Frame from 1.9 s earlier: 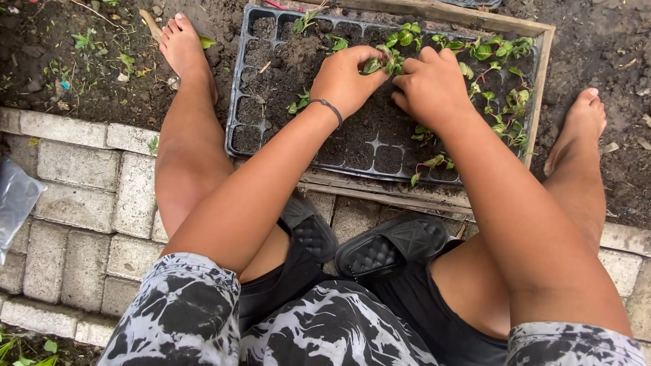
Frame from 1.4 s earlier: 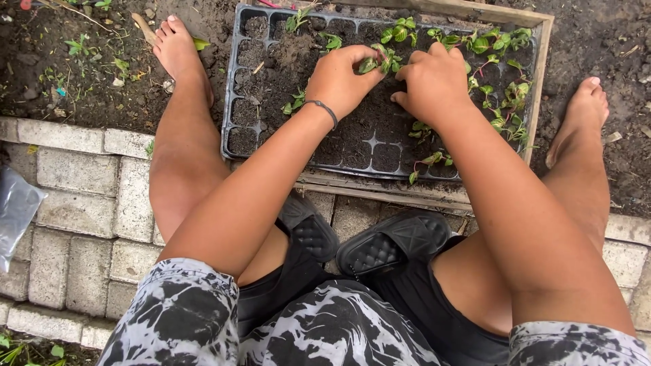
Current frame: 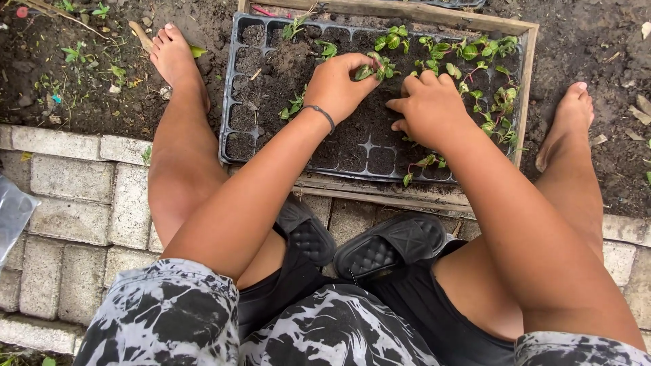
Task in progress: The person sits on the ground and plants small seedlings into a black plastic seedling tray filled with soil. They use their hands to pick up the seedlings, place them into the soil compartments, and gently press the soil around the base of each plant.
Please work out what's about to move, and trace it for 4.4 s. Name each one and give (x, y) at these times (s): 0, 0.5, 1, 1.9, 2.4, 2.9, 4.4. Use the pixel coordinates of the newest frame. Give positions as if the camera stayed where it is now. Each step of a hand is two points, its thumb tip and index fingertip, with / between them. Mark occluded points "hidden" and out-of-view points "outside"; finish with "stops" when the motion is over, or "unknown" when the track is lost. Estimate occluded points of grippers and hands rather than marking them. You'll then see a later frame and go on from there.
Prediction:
leafy seedling with reddish stem: (377, 68) (379, 75) (387, 100) (398, 100) (396, 93) (391, 98) (391, 98)
left hand: (375, 80)/(374, 68) (375, 90)/(378, 79) (377, 103)/(384, 95) (387, 102)/(385, 100) (383, 102)/(384, 92) (363, 107)/(357, 92) (390, 131)/(378, 96)
right hand: (396, 125)/(395, 102) (395, 128)/(397, 103) (416, 129)/(418, 111) (411, 143)/(401, 112) (416, 133)/(407, 96) (419, 137)/(405, 101) (424, 130)/(402, 103)

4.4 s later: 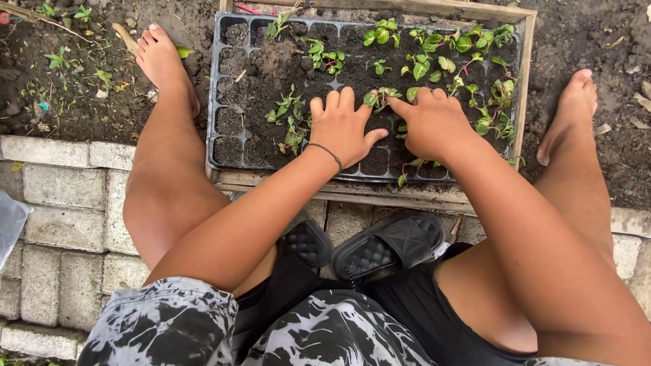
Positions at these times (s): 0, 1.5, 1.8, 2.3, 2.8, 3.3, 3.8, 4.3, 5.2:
left hand: (382, 129)/(369, 92) (387, 136)/(369, 100) (386, 140)/(369, 100) (382, 142)/(368, 101) (378, 151)/(370, 113) (378, 138)/(367, 99) (378, 132)/(366, 101) (376, 120)/(363, 88) (379, 140)/(370, 108)
right hand: (417, 126)/(394, 100) (406, 127)/(390, 102) (404, 123)/(388, 99) (404, 137)/(387, 115) (397, 143)/(386, 112) (402, 131)/(384, 107) (404, 132)/(386, 107) (409, 119)/(393, 91) (407, 129)/(387, 106)

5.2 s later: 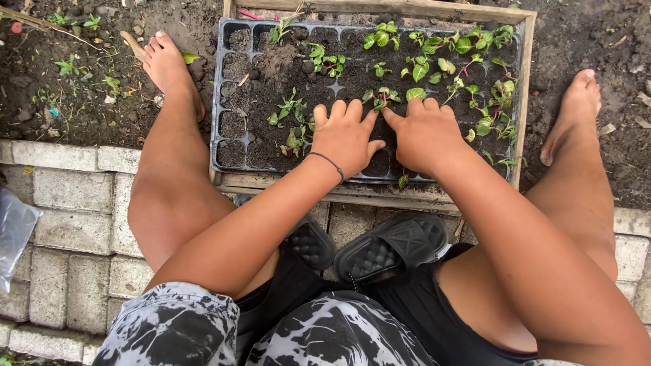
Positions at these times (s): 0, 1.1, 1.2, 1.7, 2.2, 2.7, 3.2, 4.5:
left hand: (381, 143)/(371, 111) (353, 152)/(373, 125) (354, 155)/(375, 128) (369, 166)/(369, 133) (369, 161)/(370, 133) (368, 125)/(368, 116) (371, 113)/(367, 115) (367, 130)/(369, 124)
right hand: (408, 132)/(389, 109) (408, 152)/(386, 122) (409, 160)/(387, 129) (406, 161)/(385, 132) (402, 158)/(384, 129) (392, 129)/(400, 114) (386, 126)/(396, 107) (407, 135)/(389, 125)

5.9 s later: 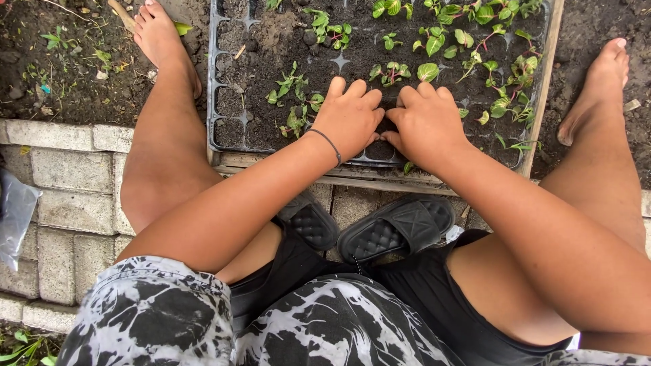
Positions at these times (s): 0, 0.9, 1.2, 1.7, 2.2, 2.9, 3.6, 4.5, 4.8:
seedling with one round leaf: (315, 102) (315, 102) (315, 102) hidden hidden (320, 101) (364, 72) (377, 72) (389, 89)
left hand: (372, 133)/(370, 114) (376, 102)/(369, 90) (375, 87)/(375, 86) (340, 101)/(333, 91) (339, 121)/(330, 112) (299, 86)/(294, 89) (352, 82)/(350, 78) (380, 90)/(384, 72) (361, 100)/(363, 90)
right hand: (392, 138)/(396, 117) (396, 106)/(406, 85) (398, 98)/(406, 79) (408, 119)/(409, 107) (382, 127)/(382, 111) (405, 94)/(404, 72) (392, 88)/(384, 69) (389, 81)/(389, 76) (401, 104)/(403, 99)

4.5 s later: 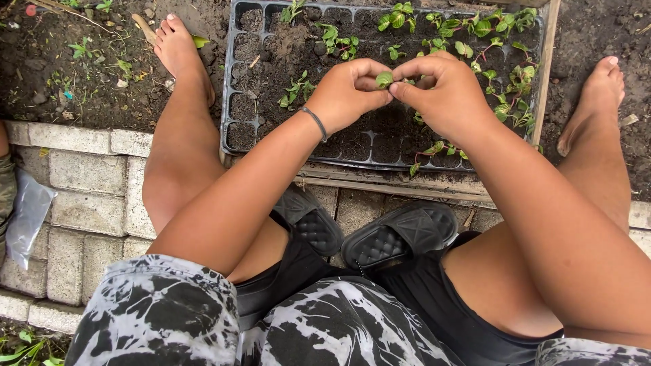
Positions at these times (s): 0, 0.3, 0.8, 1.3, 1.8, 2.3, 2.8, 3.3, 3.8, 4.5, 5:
seedling with one round leaf: (386, 80) (396, 97) (399, 114) (400, 112) (398, 113) (398, 117) (398, 111) (397, 116) (398, 118) hidden hidden
left hand: (387, 99)/(391, 82) (368, 108)/(371, 98) (354, 163)/(373, 132) (360, 164)/(383, 127) (368, 153)/(377, 117) (369, 152)/(389, 115) (393, 123)/(386, 109) (395, 118)/(395, 111) (396, 111)/(391, 116) (387, 113)/(388, 115) (389, 110)/(387, 111)
right hand: (396, 90)/(396, 85) (406, 113)/(409, 108) (400, 121)/(402, 115) (410, 116)/(408, 108) (407, 118)/(405, 110) (405, 121)/(401, 113) (414, 118)/(405, 103) (430, 141)/(420, 110) (424, 157)/(414, 128) (436, 158)/(409, 119) (432, 155)/(405, 120)

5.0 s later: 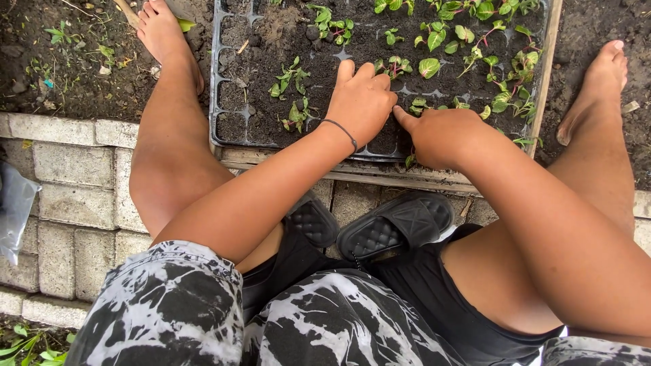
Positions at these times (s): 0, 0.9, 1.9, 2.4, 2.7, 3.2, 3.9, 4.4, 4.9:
small thin-stemmed seedling: hidden hidden hidden hidden hidden hidden (360, 110) (380, 89) (384, 81)
left hand: (384, 99)/(382, 101) (359, 144)/(377, 107) (357, 137)/(374, 94) (350, 121)/(356, 108) (287, 95)/(274, 99) (295, 93)/(295, 94) (344, 103)/(351, 100) (326, 55)/(334, 34) (381, 96)/(381, 70)
right hand: (428, 145)/(400, 110) (426, 135)/(402, 102) (422, 126)/(400, 101) (424, 123)/(406, 102) (429, 113)/(413, 89) (419, 119)/(405, 94) (392, 119)/(374, 84) (390, 111)/(377, 101) (394, 94)/(396, 80)

